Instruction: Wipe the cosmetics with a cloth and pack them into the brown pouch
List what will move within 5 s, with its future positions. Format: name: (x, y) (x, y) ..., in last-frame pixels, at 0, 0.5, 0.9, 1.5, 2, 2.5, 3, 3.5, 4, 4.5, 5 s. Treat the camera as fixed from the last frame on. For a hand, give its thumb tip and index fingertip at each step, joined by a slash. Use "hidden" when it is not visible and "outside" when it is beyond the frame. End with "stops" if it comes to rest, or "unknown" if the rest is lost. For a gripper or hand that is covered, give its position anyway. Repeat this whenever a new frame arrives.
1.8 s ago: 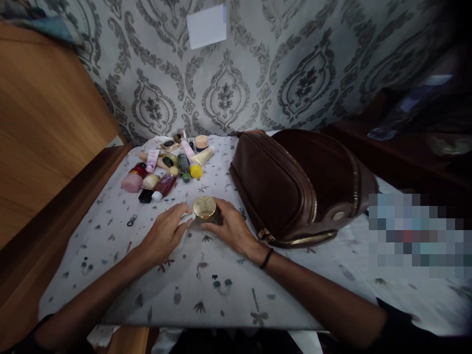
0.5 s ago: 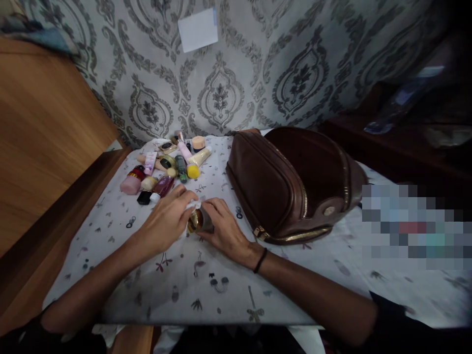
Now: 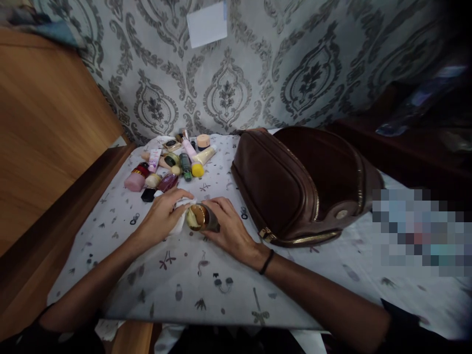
white wiping cloth: (181, 216) (193, 212) (187, 213) (181, 232) (195, 233) (187, 215) (179, 219) (195, 216) (182, 217) (183, 230) (201, 220)
left hand: (188, 203)/(194, 200) (181, 214)/(206, 208) (181, 210)/(200, 203) (186, 221)/(183, 219) (191, 232)/(203, 226) (184, 210)/(198, 203) (182, 210)/(190, 204) (186, 222)/(205, 224) (183, 210)/(191, 203) (181, 226)/(191, 215) (186, 226)/(210, 218)
right hand: (202, 227)/(197, 206) (201, 228)/(197, 206) (200, 226)/(197, 204) (202, 225)/(200, 203) (203, 224)/(200, 203) (200, 228)/(197, 204) (200, 228)/(196, 203) (199, 227)/(196, 205) (199, 227)/(198, 205) (198, 228)/(204, 207) (200, 228)/(203, 216)

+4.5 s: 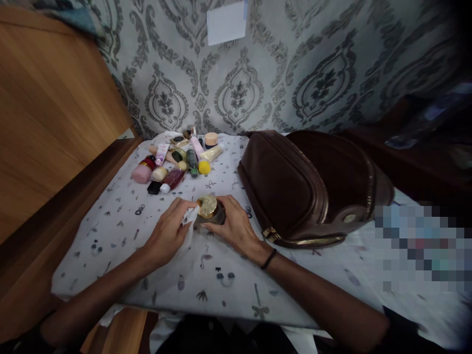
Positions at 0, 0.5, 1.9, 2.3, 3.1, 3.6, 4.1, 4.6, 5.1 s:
white wiping cloth: (190, 222) (208, 215) (195, 207) (204, 204) (205, 201) (210, 202) (204, 213) (205, 213) (195, 203)
left hand: (188, 219)/(198, 209) (193, 219)/(217, 213) (199, 207)/(209, 201) (203, 206)/(216, 203) (204, 202)/(216, 200) (205, 211)/(217, 206) (209, 236)/(217, 232) (200, 223)/(216, 216) (198, 202)/(207, 200)
right hand: (203, 223)/(210, 202) (205, 223)/(209, 212) (211, 214)/(207, 197) (216, 211)/(211, 197) (213, 220)/(211, 197) (213, 224)/(210, 197) (219, 210)/(211, 199) (212, 216)/(213, 202) (211, 222)/(209, 201)

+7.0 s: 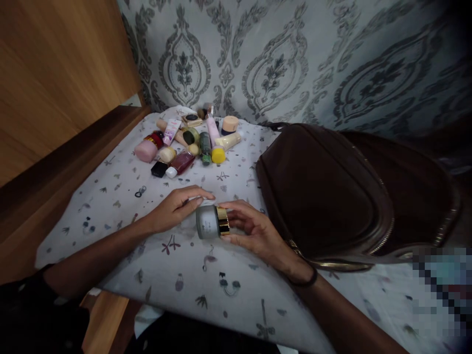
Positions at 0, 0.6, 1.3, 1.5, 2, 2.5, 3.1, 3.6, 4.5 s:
frosted glass jar with gold lid: (212, 221) (214, 221) (214, 217) (216, 215) (216, 214) (216, 213) (215, 211) (218, 212) (233, 196)
white wiping cloth: (192, 204) (210, 210) (208, 206) (209, 210) (207, 204) (207, 204) (205, 203) (209, 205) (219, 200)
left hand: (203, 199)/(215, 201) (206, 212)/(224, 211) (206, 209)/(223, 204) (206, 212)/(225, 208) (206, 209)/(224, 202) (206, 208)/(223, 201) (205, 207)/(222, 199) (206, 210)/(225, 201) (216, 230)/(234, 225)
right hand: (222, 238)/(219, 207) (221, 230)/(220, 205) (220, 229)/(221, 201) (219, 227)/(224, 208) (219, 226)/(224, 201) (219, 229)/(226, 196) (221, 228)/(226, 195) (222, 228)/(229, 193) (246, 199)/(238, 204)

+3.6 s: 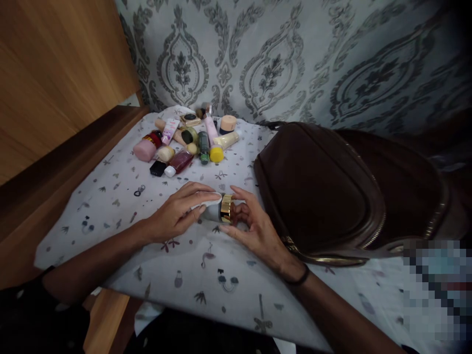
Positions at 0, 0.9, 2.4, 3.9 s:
frosted glass jar with gold lid: (217, 209) (231, 194) (222, 206) (407, 201)
white wiping cloth: (208, 203) (217, 198) (201, 212) hidden
left hand: (205, 207)/(223, 198) (214, 227)/(232, 221) (201, 199)/(214, 183) unknown
right hand: (220, 225)/(228, 190) (244, 196)/(236, 202) (234, 211)/(231, 195) (415, 222)/(402, 212)

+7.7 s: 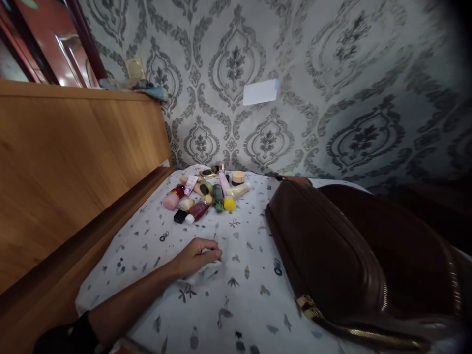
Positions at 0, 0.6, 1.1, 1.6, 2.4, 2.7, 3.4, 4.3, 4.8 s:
white wiping cloth: (209, 265) (210, 263) (189, 213) hidden hidden hidden (205, 225) (219, 220) (219, 223)
red jar with amber-gold lid: (178, 193) (178, 193) (178, 193) (178, 193) (188, 184) (206, 218) (224, 238) stops
left hand: (225, 252)/(218, 263) (226, 253)/(218, 264) (196, 193)/(196, 200) (187, 191)/(177, 190) (193, 186)/(190, 179) (210, 226)/(212, 216) (217, 202)/(217, 206) (230, 218)/(224, 226) (227, 229)/(227, 218)

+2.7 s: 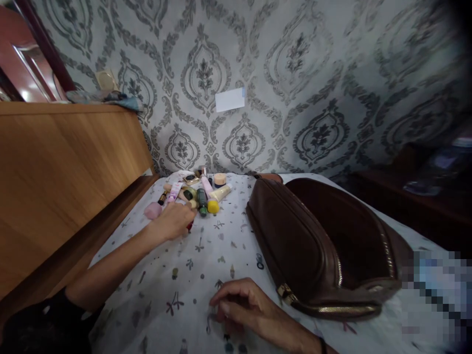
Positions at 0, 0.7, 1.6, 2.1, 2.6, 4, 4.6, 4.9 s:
white wiping cloth: hidden (187, 231) (201, 224) (201, 227) (201, 232) (202, 237) (206, 249) (205, 250)
red jar with amber-gold lid: (189, 223) (205, 241) (205, 241) (206, 241) (203, 237) hidden (198, 232) (198, 232)
small jar with yellow lid: (213, 206) (213, 206) (213, 206) (213, 206) (213, 206) (224, 248) (220, 260) (220, 254)
left hand: (193, 231)/(194, 221) (197, 207)/(198, 211) (211, 220)/(207, 229) (209, 232)/(209, 221) (210, 243)/(209, 224) (203, 238)/(210, 227) (211, 236)/(215, 253) (209, 235)/(215, 240)
right hand: (217, 301)/(209, 306) (220, 284)/(215, 293) (213, 270)/(215, 278) (216, 266)/(215, 272) (219, 226)/(217, 221) (223, 257)/(226, 239) (217, 274)/(217, 248) (219, 268)/(221, 243)

